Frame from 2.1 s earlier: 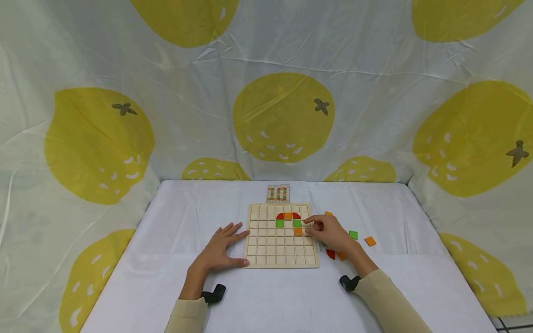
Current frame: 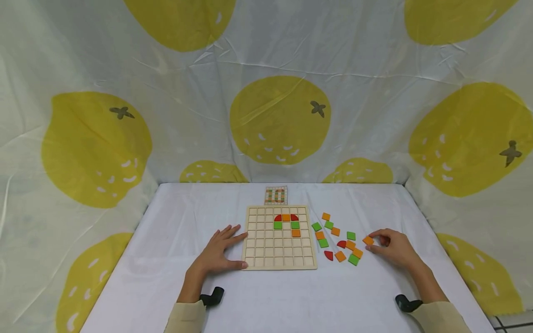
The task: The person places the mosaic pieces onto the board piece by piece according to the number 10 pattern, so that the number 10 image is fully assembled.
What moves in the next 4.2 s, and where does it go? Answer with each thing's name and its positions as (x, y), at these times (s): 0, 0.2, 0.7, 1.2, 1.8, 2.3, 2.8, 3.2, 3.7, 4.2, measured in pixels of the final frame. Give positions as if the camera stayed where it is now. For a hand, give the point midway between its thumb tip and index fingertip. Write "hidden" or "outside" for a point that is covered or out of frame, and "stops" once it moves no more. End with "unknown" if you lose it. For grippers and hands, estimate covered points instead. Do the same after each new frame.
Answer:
orange square tile: (368, 240) (368, 241) (355, 234) (328, 226) (295, 229) (280, 232) stops
right hand: (363, 244) (365, 243) (351, 237) (323, 230) (290, 231) (275, 234) (272, 234) (273, 235) (288, 230) (316, 229)

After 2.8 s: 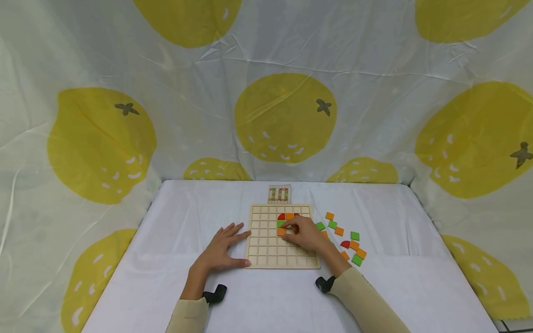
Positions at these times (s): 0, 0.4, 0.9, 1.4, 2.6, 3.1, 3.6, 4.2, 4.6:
green square tile: (355, 236) (355, 236) (355, 236) hidden (357, 235) (357, 234) (354, 232) (338, 228) (322, 231)
right hand: (276, 233) (277, 234) (291, 229) (320, 229) (355, 237) (355, 237) (351, 234) (334, 231) (319, 234)

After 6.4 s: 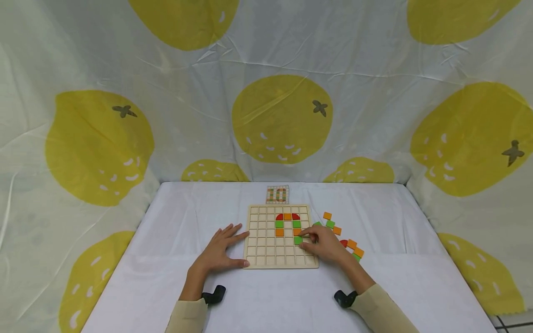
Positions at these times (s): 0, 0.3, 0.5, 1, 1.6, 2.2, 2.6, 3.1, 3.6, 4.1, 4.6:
green square tile: (331, 224) (331, 224) (331, 224) (331, 224) (331, 224) (330, 224) (330, 225) (328, 224) (319, 225) (305, 229) (290, 236)
right hand: (294, 242) (298, 239) (304, 237) (318, 234) (328, 228) (327, 227) (327, 228) (326, 227) (316, 229) (302, 232) (286, 239)

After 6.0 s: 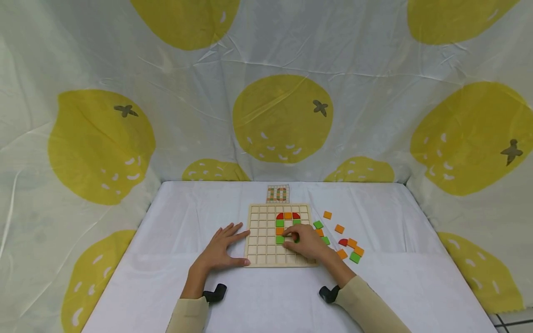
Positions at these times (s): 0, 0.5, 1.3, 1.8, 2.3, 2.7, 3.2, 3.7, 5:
right hand: (277, 242) (290, 237) (320, 238) (332, 240) (335, 243) (340, 245) (336, 245) (335, 246) (331, 247)

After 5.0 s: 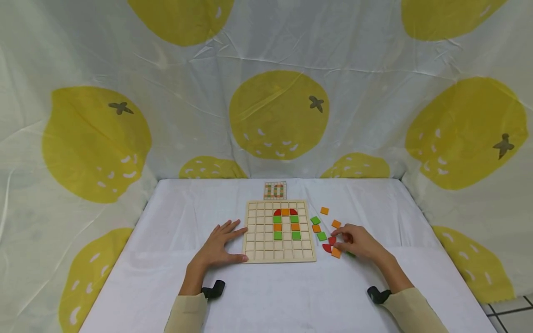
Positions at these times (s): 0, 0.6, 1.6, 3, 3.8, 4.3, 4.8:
red quarter-circle tile: (332, 240) (331, 239) (318, 237) (297, 243) stops
right hand: (328, 243) (325, 243) (311, 240) (291, 245) (317, 231) (332, 226) (335, 226)

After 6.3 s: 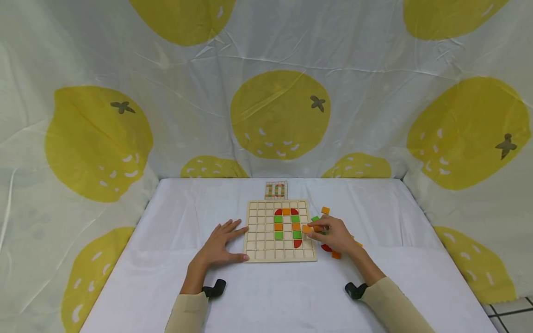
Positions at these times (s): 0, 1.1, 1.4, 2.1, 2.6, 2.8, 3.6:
orange square tile: (307, 229) (288, 243) stops
right hand: (303, 232) (284, 245) (285, 246) (296, 239) (289, 247) (289, 247) (316, 242)

